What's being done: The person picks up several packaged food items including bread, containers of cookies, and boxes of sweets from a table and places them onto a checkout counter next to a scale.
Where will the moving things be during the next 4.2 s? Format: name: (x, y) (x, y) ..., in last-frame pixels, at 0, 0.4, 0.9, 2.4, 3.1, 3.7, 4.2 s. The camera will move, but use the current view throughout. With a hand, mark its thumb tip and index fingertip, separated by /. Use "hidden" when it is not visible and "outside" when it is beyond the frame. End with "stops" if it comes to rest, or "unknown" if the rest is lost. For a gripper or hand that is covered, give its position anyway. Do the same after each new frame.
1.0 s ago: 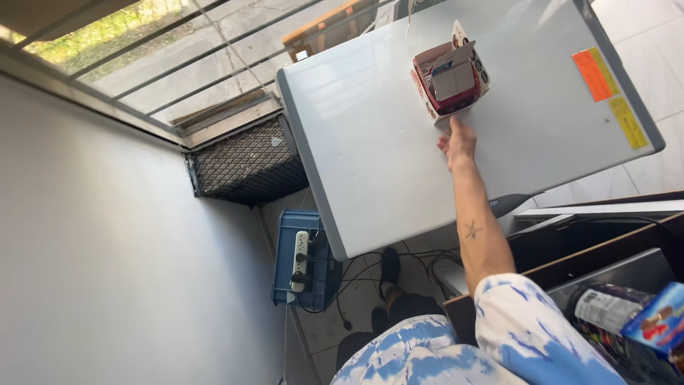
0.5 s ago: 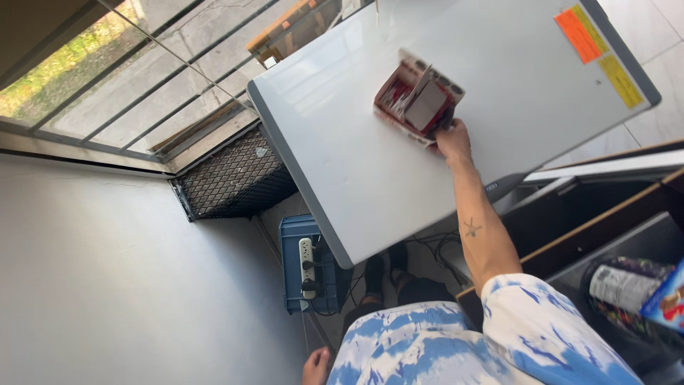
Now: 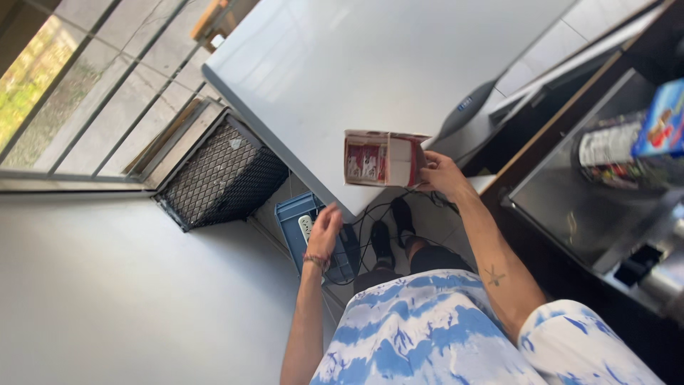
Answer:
red and white cardboard candy box: (384, 158) (435, 251) (590, 363) outside outside outside outside
left hand: (338, 212)/(337, 204) (406, 254)/(402, 221) (554, 346)/(553, 307) outside outside outside outside
right hand: (411, 173)/(411, 155) (476, 266)/(470, 239) (619, 381)/(609, 364) outside outside outside outside

